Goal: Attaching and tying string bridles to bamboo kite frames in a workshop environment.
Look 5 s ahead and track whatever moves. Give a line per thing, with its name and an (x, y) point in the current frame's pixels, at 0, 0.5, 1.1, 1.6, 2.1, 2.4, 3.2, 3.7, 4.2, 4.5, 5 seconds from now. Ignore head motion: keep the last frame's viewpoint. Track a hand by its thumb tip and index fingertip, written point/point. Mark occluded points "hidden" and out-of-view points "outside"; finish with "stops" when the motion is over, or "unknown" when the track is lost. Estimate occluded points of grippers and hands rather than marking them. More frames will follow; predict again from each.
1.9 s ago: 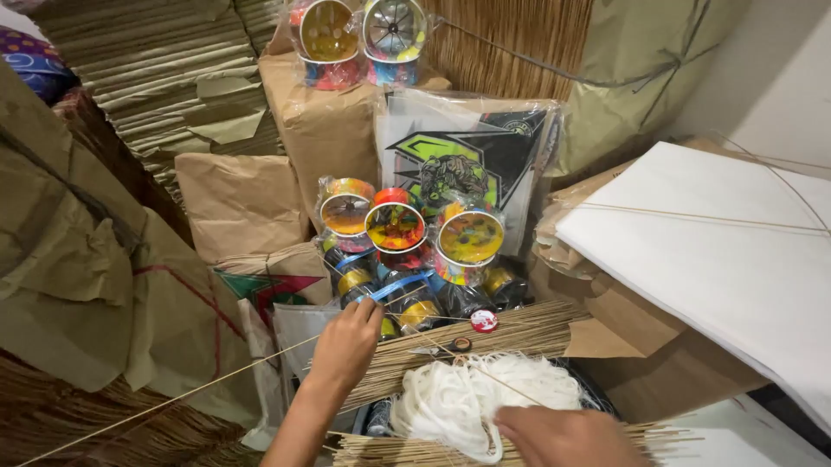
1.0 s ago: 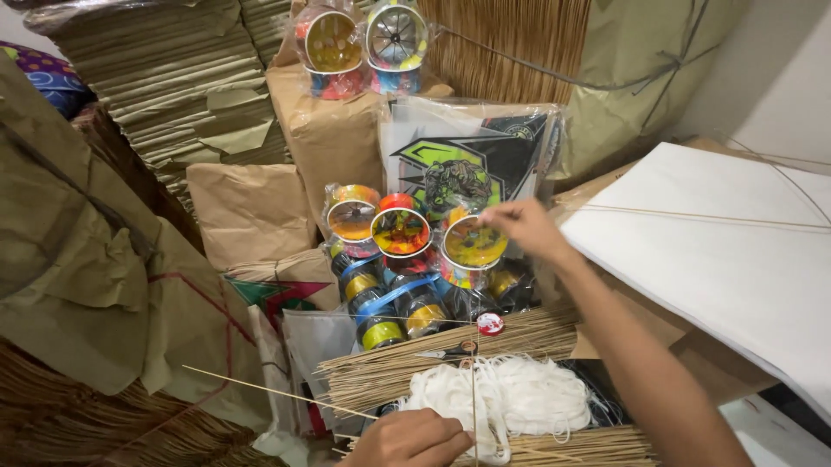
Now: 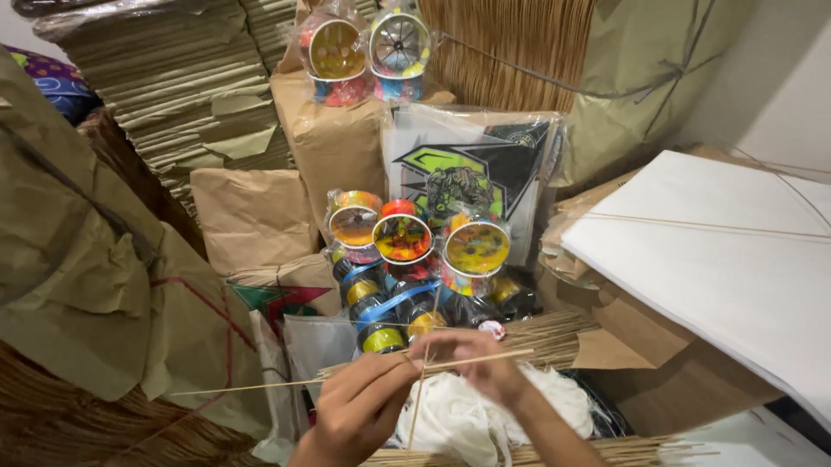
crossed bamboo kite frame: (423, 368) (420, 337) (422, 329) (406, 320) (403, 317) (405, 318) (403, 331) (308, 300) (345, 295) (396, 301) (407, 316)
thin white tying thread: hidden (420, 360) (428, 353) (422, 348) (427, 354) (420, 364) (471, 331) (468, 307) (419, 305) (402, 326) (422, 313)
left hand: (414, 376)/(419, 368) (411, 358)/(416, 337) (417, 342)/(423, 328) (397, 341)/(406, 320) (398, 331)/(403, 316) (396, 336)/(403, 315) (390, 351)/(405, 334) (302, 315)/(307, 300) (348, 301)/(347, 294) (397, 309)/(400, 303) (405, 325)/(406, 317)
right hand: (455, 347)/(419, 345) (435, 379)/(419, 380) (446, 368)/(428, 367) (456, 383)/(435, 367) (466, 392)/(447, 388) (452, 423)/(433, 406) (545, 342)/(539, 336) (632, 316)/(625, 327) (501, 350)/(491, 312) (402, 341)/(395, 321) (432, 308)/(430, 323)

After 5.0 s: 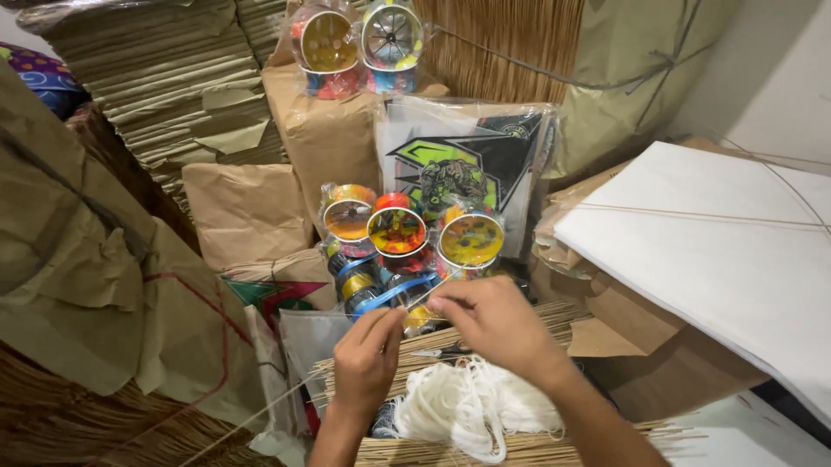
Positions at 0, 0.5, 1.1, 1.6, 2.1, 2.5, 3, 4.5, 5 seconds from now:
crossed bamboo kite frame: (404, 310) (363, 290) (331, 279) (386, 299) (397, 324) (397, 348) (360, 337) (424, 317) (425, 324)
thin white tying thread: (418, 306) (419, 329) (423, 342) (422, 331) (421, 319) (436, 317) (414, 324) hidden hidden
left hand: (401, 319)/(402, 311) (355, 305)/(360, 290) (332, 288)/(331, 280) (387, 308)/(387, 301) (397, 328)/(400, 324) (397, 356)/(401, 353) (356, 348)/(360, 344) (423, 328)/(426, 323) (425, 328)/(429, 323)
right hand: (428, 301)/(427, 317) (475, 363)/(494, 376) (521, 407)/(511, 411) (412, 356)/(408, 316) (449, 318)/(433, 314) (476, 288)/(463, 294) (468, 306)/(465, 327) (431, 319)/(422, 320) (440, 353)/(452, 349)

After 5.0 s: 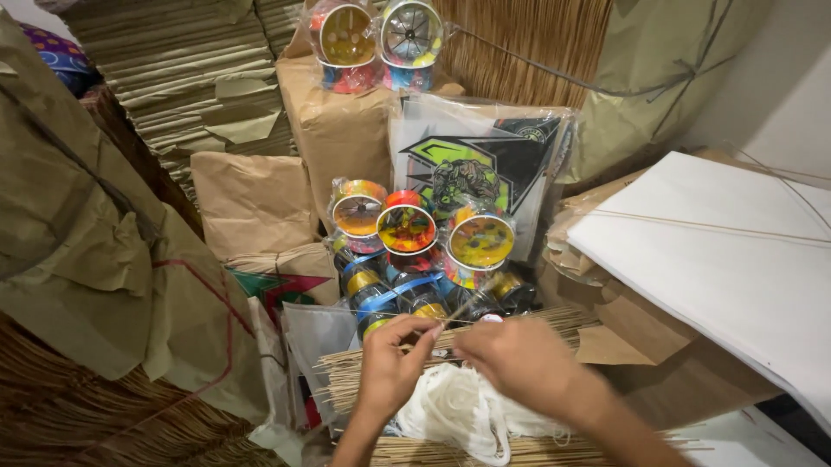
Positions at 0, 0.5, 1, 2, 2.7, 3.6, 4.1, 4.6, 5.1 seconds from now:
crossed bamboo kite frame: (440, 326) (411, 309) (412, 302) (395, 302) (403, 337) (370, 280) (388, 279) (384, 284) (373, 300)
thin white tying thread: hidden hidden hidden hidden hidden (393, 330) (399, 331) (398, 326) (437, 318)
left hand: (440, 330)/(445, 325) (413, 311)/(411, 313) (408, 309)/(412, 305) (391, 312)/(395, 309) (401, 342)/(403, 345) (371, 287)/(372, 278) (390, 294)/(389, 280) (381, 298)/(382, 285) (369, 312)/(371, 302)
right hand: (455, 355)/(466, 352) (479, 281)/(467, 283) (421, 302)/(410, 311) (414, 297)/(406, 308) (451, 233)/(436, 222) (425, 382)/(415, 382) (416, 392)/(401, 378) (419, 389)/(410, 361) (516, 336)/(503, 334)

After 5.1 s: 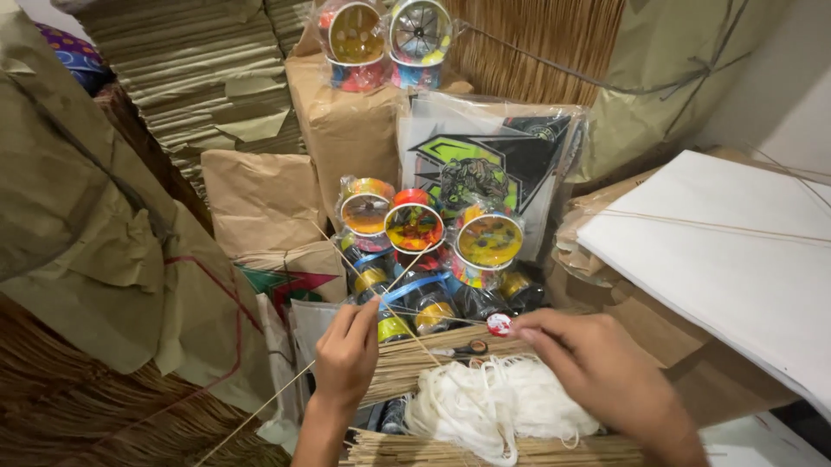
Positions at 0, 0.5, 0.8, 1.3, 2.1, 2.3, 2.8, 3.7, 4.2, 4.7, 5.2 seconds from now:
crossed bamboo kite frame: (380, 298) (316, 285) (312, 289) (393, 313) (398, 315) (395, 311) (417, 340) (406, 325) (402, 297) (412, 299) (409, 295)
thin white tying thread: (444, 317) (474, 313) (476, 281) (454, 296) (412, 325) (409, 321) (422, 320) (426, 304) (398, 333) (406, 345) hidden
left hand: (376, 310)/(378, 300) (310, 298)/(315, 288) (312, 298)/(311, 289) (392, 325)/(395, 314) (397, 327)/(401, 322) (396, 324)/(399, 318) (414, 351)/(416, 351) (403, 333)/(409, 328) (402, 309)/(406, 305) (410, 311)/(413, 306) (424, 318)/(408, 296)
right hand: (524, 336)/(511, 334) (640, 340)/(638, 368) (656, 279)/(649, 281) (408, 351)/(404, 327) (431, 331)/(419, 333) (428, 327)/(416, 329) (432, 301)/(423, 306) (445, 286)/(436, 299) (400, 365)/(385, 367) (409, 368)/(401, 378) (410, 360)/(394, 347)

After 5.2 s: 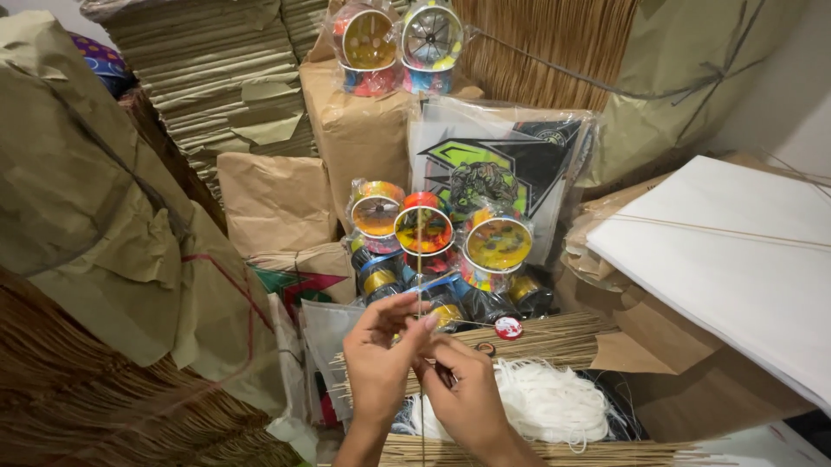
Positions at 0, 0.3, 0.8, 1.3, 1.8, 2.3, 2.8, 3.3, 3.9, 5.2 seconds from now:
crossed bamboo kite frame: (419, 296) (408, 293) (433, 282) (487, 237) (550, 233) (514, 273) (480, 291) (473, 297) (469, 301) (459, 303)
thin white tying thread: hidden hidden hidden (440, 265) (453, 239) (464, 279) (474, 315) (469, 319) (463, 322) (460, 327)
left hand: (434, 318)/(418, 296) (407, 308)/(409, 304) (426, 305)/(426, 304) (396, 291)/(400, 290) (367, 247)/(375, 244) (407, 320)/(421, 272) (476, 331)/(474, 333) (448, 306)/(457, 298) (468, 334)/(460, 333) (461, 337)/(457, 331)
right hand: (419, 359)/(404, 346) (426, 344)/(424, 348) (433, 286)/(426, 286) (491, 235)/(482, 239) (546, 234)/(546, 234) (517, 283)/(512, 278) (481, 295)/(476, 302) (476, 301)/(466, 302) (465, 325)/(462, 310) (471, 324)/(462, 324)

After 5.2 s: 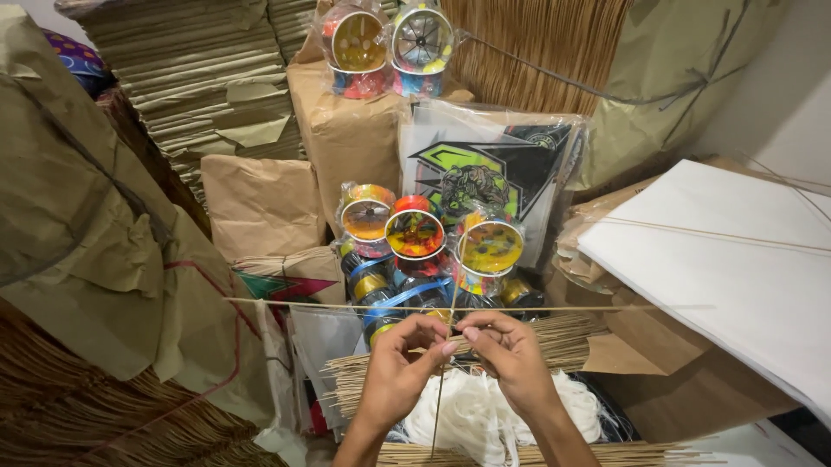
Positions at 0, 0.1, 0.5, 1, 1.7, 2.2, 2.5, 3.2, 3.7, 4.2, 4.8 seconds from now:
crossed bamboo kite frame: (453, 309) (452, 310) (450, 315) (454, 315) (450, 304) (454, 297) (454, 298) (442, 302) (429, 346) (275, 321) (377, 311)
thin white tying thread: (454, 333) (455, 333) (458, 320) (463, 314) (449, 321) (449, 320) (449, 319) (449, 318) (459, 305) (389, 313) hidden
left hand: (456, 344)/(452, 337) (457, 341)/(451, 338) (457, 348)/(451, 340) (460, 349)/(453, 344) (448, 330)/(446, 334) (455, 315)/(462, 317) (456, 315)/(460, 314) (442, 311)/(447, 317) (433, 352)/(428, 362) (273, 343)/(274, 343) (375, 330)/(371, 325)
right hand: (466, 330)/(456, 330) (466, 331)/(454, 327) (477, 323)/(465, 319) (476, 307)/(468, 301) (457, 328)/(449, 326) (461, 320)/(449, 317) (464, 318)/(453, 310) (461, 327)/(453, 317) (496, 268)/(484, 274) (498, 295)/(493, 311) (480, 320)/(466, 269)

